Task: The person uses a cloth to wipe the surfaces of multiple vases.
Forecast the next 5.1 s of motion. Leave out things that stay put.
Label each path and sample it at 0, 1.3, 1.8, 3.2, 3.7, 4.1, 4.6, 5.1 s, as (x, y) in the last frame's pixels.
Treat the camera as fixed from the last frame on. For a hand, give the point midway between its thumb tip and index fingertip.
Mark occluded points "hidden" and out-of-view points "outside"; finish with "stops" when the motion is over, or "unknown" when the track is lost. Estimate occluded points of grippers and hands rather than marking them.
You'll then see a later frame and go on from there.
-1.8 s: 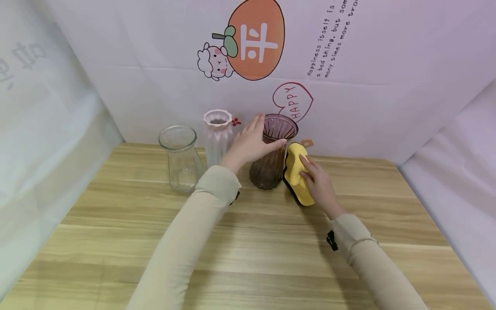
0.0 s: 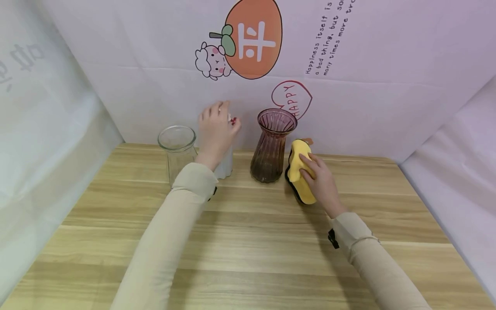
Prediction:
white faceted vase: (222, 152) (224, 151) (229, 154) (231, 163) stops
yellow cleaning cloth: (300, 172) (294, 174) (285, 186) (258, 173) (253, 167) (249, 167) (250, 171) (253, 185)
left hand: (240, 110) (230, 119) (238, 124) (240, 135) stops
right hand: (305, 163) (297, 166) (286, 177) (261, 164) (256, 159) (253, 159) (256, 164) (256, 178)

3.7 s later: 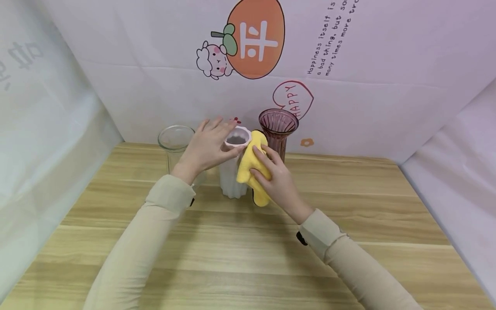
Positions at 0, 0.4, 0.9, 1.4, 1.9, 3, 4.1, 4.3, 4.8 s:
yellow cleaning cloth: (254, 167) (250, 167) (251, 172) (254, 186) (253, 189) (248, 166) (250, 163) (250, 168) (252, 184)
right hand: (257, 159) (255, 159) (257, 165) (257, 178) (255, 182) (255, 157) (257, 153) (256, 156) (256, 175)

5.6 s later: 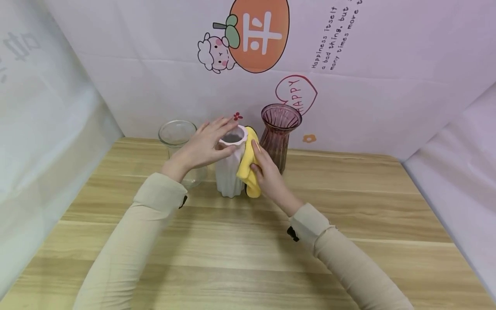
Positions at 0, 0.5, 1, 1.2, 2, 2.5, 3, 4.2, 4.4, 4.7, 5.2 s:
yellow cleaning cloth: (249, 162) (251, 181) (250, 162) (250, 157) (251, 179) (250, 154) (251, 175) (251, 166) (251, 178) (251, 180) (250, 161)
right hand: (256, 153) (254, 171) (258, 153) (257, 148) (256, 168) (256, 146) (255, 165) (256, 157) (255, 168) (255, 172) (257, 152)

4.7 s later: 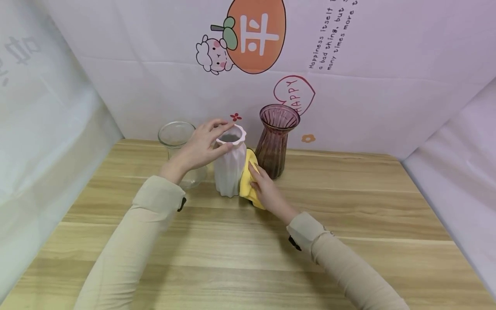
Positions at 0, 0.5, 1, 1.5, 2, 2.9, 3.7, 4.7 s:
yellow cleaning cloth: (250, 180) (249, 161) (248, 165) (250, 178) (249, 159) (250, 177) (247, 157) (247, 174)
right hand: (254, 172) (256, 152) (254, 155) (254, 169) (256, 150) (254, 167) (253, 147) (253, 164)

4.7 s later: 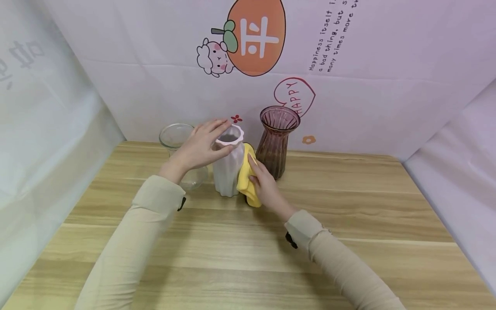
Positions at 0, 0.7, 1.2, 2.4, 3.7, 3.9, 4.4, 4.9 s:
yellow cleaning cloth: (248, 176) (247, 164) (249, 179) (245, 163) (246, 160) (246, 165) (247, 178) (246, 171)
right hand: (253, 165) (253, 155) (252, 170) (252, 152) (252, 151) (252, 155) (251, 169) (252, 159)

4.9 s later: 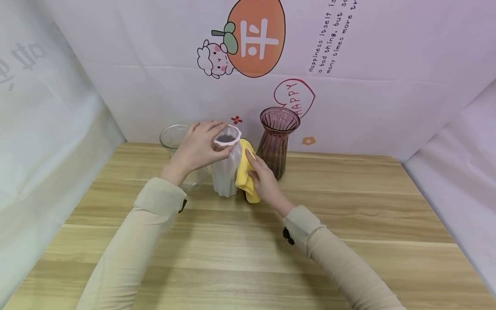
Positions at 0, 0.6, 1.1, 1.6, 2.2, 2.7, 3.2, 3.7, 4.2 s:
yellow cleaning cloth: (246, 171) (245, 165) (247, 177) (245, 164) (245, 176) (249, 177) (264, 182) (287, 187) (316, 179)
left hand: (234, 137) (235, 135) (235, 135) (235, 135) (236, 135) (223, 123) (207, 122) stops
right hand: (252, 160) (251, 155) (251, 168) (251, 154) (250, 167) (255, 168) (277, 174) (302, 177) (332, 170)

